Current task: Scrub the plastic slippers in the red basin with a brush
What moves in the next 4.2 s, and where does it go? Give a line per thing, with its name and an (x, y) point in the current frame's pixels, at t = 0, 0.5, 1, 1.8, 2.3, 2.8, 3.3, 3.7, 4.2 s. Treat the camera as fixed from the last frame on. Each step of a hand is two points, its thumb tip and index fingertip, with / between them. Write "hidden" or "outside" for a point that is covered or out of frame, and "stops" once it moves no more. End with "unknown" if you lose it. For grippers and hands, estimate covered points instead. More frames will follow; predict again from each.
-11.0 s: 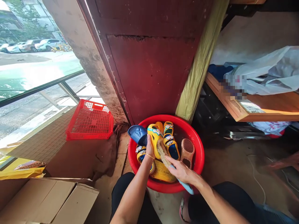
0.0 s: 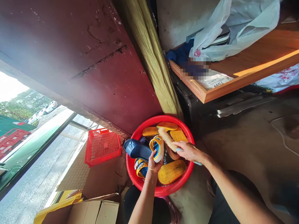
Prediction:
scrub brush with blue handle: (174, 143) (163, 142) (168, 133) (179, 126) (179, 129) (177, 136) (165, 136) (169, 133) (160, 145)
yellow and blue cartoon slipper: (157, 148) (157, 152) (157, 158) (158, 141) (172, 143) stops
beige plastic sandal: (172, 151) (172, 151) (172, 151) (172, 151) (170, 147) (164, 147) (157, 159) stops
right hand: (178, 153)/(170, 147) (170, 153)/(162, 146) (174, 144)/(169, 137) (183, 136)/(180, 127) (184, 139)/(180, 132) (181, 144)/(176, 137) (172, 145)/(166, 139) (174, 142)/(170, 135) (169, 157)/(161, 149)

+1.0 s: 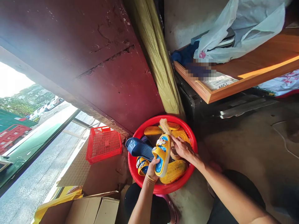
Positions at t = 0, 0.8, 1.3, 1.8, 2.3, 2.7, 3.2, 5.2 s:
scrub brush with blue handle: (170, 133) (181, 126) (181, 128) (178, 136) (167, 135) (171, 132) (162, 144) (169, 153)
yellow and blue cartoon slipper: (162, 154) (164, 137) (178, 139) stops
beige plastic sandal: (175, 151) (175, 151) (173, 146) (167, 145) (161, 156) (163, 155) (160, 155) hidden
left hand: (160, 161)/(161, 155) (161, 141)/(158, 136) (170, 143)/(166, 139) (169, 146)/(167, 143) (165, 159)/(161, 148) (161, 158)/(161, 151) (156, 149)/(164, 150) unknown
right hand: (175, 143)/(171, 137) (185, 135)/(182, 127) (186, 138)/(182, 131) (183, 143)/(178, 136) (174, 144)/(168, 138) (176, 141)/(172, 134) (171, 156)/(163, 148) (168, 153)/(163, 151)

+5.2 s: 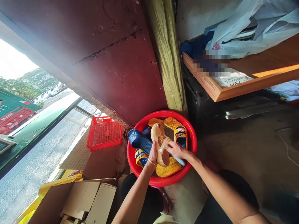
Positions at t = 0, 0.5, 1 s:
scrub brush with blue handle: (169, 149) (188, 132) (185, 134)
beige plastic sandal: hidden (161, 130) (176, 126)
right hand: (168, 149)/(163, 146) (189, 137)/(185, 128) (188, 140)/(183, 132)

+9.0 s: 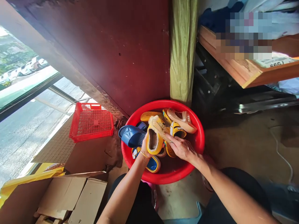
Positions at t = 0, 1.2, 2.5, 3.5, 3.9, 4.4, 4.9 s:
scrub brush with blue handle: (163, 131) (165, 140) (169, 124) (155, 142) (154, 142) (183, 118) (184, 119)
yellow plastic clog: (155, 138) (160, 136) (156, 127) (153, 127) (151, 127) (150, 122) (170, 129)
left hand: (150, 131)/(160, 132) (162, 135)/(162, 134) (161, 136)/(155, 124) unknown
right hand: (171, 143)/(165, 133) (170, 152)/(165, 143) (169, 142)/(166, 130) (170, 151)/(161, 143) (171, 148)/(162, 141) (179, 132)/(183, 119) (173, 135)/(182, 120)

